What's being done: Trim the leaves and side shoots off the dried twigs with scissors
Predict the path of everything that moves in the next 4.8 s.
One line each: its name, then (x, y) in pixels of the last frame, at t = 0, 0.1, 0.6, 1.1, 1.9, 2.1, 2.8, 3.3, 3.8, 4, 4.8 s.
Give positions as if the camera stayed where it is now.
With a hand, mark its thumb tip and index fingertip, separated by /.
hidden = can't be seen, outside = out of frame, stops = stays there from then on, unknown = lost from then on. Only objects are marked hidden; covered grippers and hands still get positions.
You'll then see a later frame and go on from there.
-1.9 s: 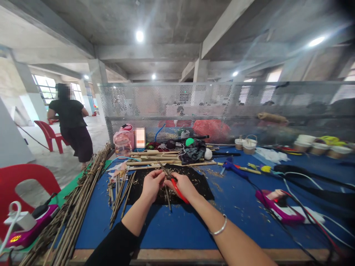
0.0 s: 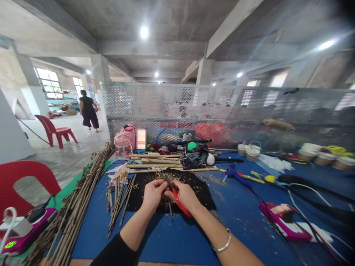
thin dried twig: (169, 198) (169, 198) (168, 195) (167, 195) (167, 192) stops
right hand: (167, 193)/(169, 188) (167, 192)/(169, 188) (166, 194)/(168, 183) (166, 193)/(169, 183) (166, 192)/(169, 184) (164, 195)/(168, 183) (166, 194)/(170, 180) (167, 190)/(170, 184) stops

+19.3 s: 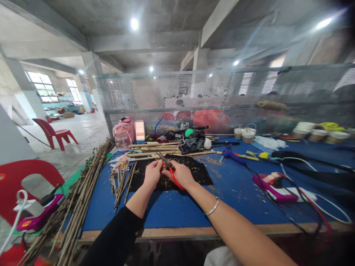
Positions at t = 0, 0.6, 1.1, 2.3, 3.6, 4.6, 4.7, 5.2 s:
right hand: (164, 171)/(167, 165) (163, 173)/(167, 163) (165, 172)/(166, 167) (164, 173)/(167, 165) (164, 173)/(165, 166) (165, 175)/(166, 165) (165, 174)/(166, 167) (166, 173)/(170, 174)

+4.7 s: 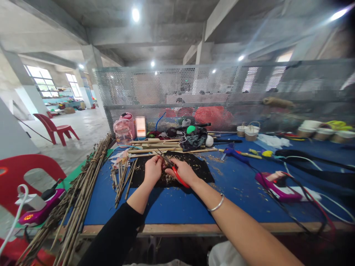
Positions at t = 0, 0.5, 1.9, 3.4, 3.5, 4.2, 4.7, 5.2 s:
red-handled scissors: (173, 168) (174, 170) (178, 167) (178, 167) (177, 167) (178, 168) (177, 168) (182, 160)
long dried twig: hidden hidden hidden hidden hidden hidden (125, 186) (176, 188)
left hand: (163, 158)/(165, 162) (161, 159)/(164, 164) (117, 168)/(115, 169) (116, 174)/(113, 173) (119, 171)/(116, 171) (127, 176)/(127, 176) (125, 171)/(125, 175) (179, 174)/(175, 175)
right hand: (166, 171)/(167, 164) (167, 169)/(171, 171) (170, 167)/(171, 162) (170, 166)/(171, 161) (169, 167)/(171, 161) (170, 167)/(171, 162) (170, 168)/(170, 162) (173, 160)/(173, 158)

